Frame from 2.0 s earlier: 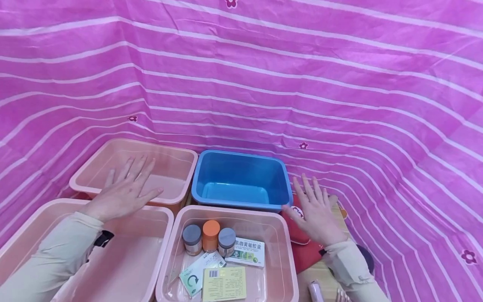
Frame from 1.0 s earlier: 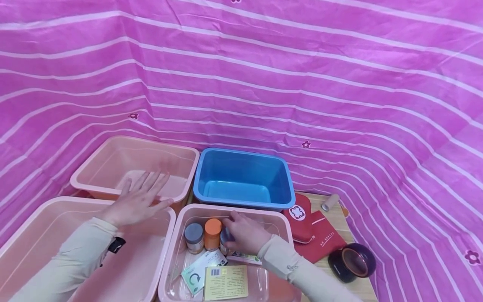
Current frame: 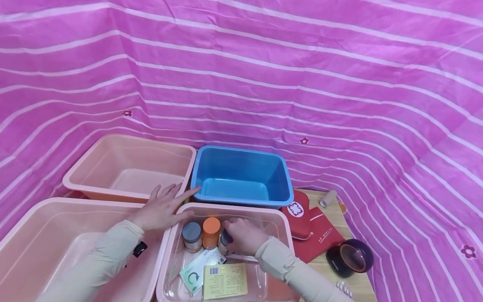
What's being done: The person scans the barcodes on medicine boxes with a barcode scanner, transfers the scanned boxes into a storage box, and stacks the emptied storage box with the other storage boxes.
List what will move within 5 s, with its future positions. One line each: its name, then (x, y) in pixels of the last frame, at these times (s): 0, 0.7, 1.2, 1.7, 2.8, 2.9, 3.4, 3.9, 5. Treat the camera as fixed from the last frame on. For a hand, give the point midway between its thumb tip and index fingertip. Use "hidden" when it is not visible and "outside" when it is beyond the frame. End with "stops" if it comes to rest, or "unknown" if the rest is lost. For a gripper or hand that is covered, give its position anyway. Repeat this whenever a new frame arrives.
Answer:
gray-capped medicine bottle: (226, 241) (239, 229) (284, 218) (327, 240) (346, 262) (346, 262) (319, 217) (261, 180) (224, 181)
right hand: (220, 243) (236, 227) (284, 215) (328, 234) (353, 256) (352, 254) (325, 210) (262, 170) (212, 161)

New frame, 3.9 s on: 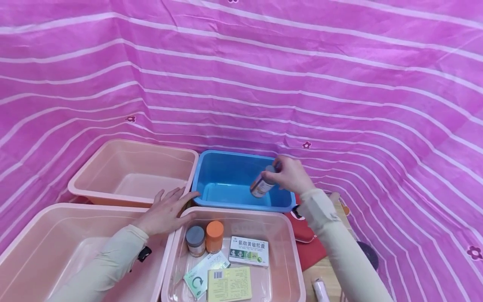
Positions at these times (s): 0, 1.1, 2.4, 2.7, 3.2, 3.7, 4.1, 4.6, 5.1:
gray-capped medicine bottle: (263, 183) (227, 185) (235, 192) stops
orange medicine bottle: (214, 237) (214, 237) (211, 240) (213, 242) (224, 235) (258, 229) (299, 231) (333, 249) (348, 256)
right hand: (264, 173) (214, 165) (201, 235) (205, 239) (218, 233) (255, 229) (304, 230) (337, 250) (352, 257)

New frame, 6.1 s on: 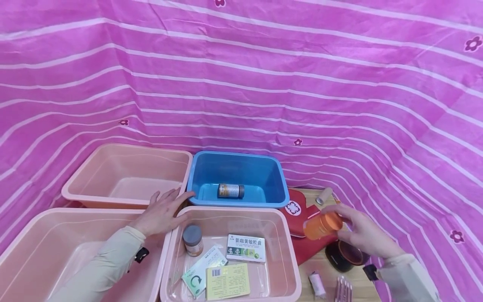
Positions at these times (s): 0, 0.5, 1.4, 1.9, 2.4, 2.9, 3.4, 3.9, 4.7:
orange medicine bottle: (322, 225) (286, 193) (233, 182) (214, 183) (206, 188) stops
gray-capped medicine bottle: (192, 240) (192, 240) (192, 240) (192, 240) (192, 240) (192, 240) (191, 241) (192, 241) (212, 237)
right hand: (326, 225) (289, 192) (229, 176) (209, 176) (210, 180) (202, 228) (183, 241) (180, 237) (205, 239)

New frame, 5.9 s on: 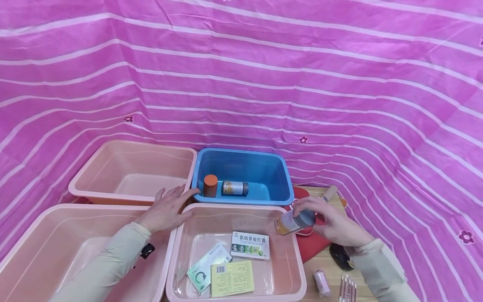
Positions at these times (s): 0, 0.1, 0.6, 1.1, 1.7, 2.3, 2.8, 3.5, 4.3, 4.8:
gray-capped medicine bottle: (294, 221) (301, 221) (331, 232) (346, 244) (350, 247) (340, 238) (298, 199) (240, 180) (232, 185) (226, 189)
right hand: (302, 224) (313, 225) (339, 236) (350, 245) (355, 248) (345, 240) (305, 200) (237, 174) (220, 195) (201, 257)

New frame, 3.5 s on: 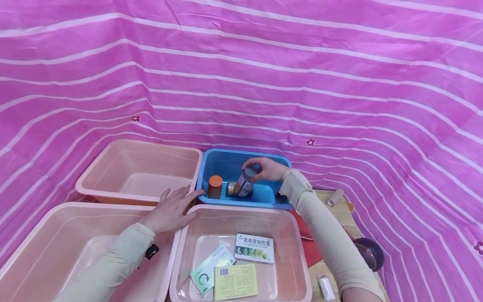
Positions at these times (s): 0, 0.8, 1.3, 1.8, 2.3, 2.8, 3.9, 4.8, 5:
gray-capped medicine bottle: (245, 182) (237, 187) (232, 191) stops
white and green medicine box with circular arrow: (212, 269) (212, 269) (212, 269) (210, 269) (211, 272) (212, 269) (255, 232) (337, 235) (349, 249)
right hand: (243, 176) (225, 197) (205, 259) (209, 262) (212, 268) (216, 265) (247, 221) (338, 219) (353, 230)

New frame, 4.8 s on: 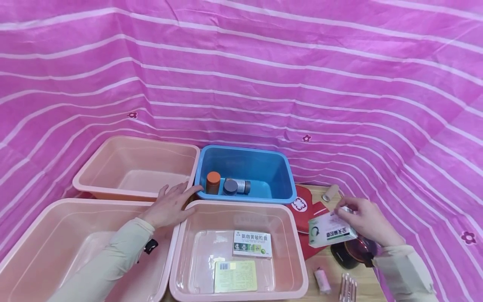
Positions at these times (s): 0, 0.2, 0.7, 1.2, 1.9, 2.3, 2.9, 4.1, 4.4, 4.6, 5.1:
white and green medicine box with circular arrow: (332, 227) (344, 241) (353, 257) (349, 247) (265, 188) (194, 163) (171, 178) stops
yellow medicine box: (235, 276) (235, 276) (235, 276) (235, 276) (235, 276) (235, 276) (235, 276) (235, 276) (235, 275) (233, 270) (228, 251)
right hand: (333, 212) (347, 223) (360, 241) (353, 230) (269, 175) (199, 152) (191, 175) (216, 274) (217, 269) (216, 262) (219, 243)

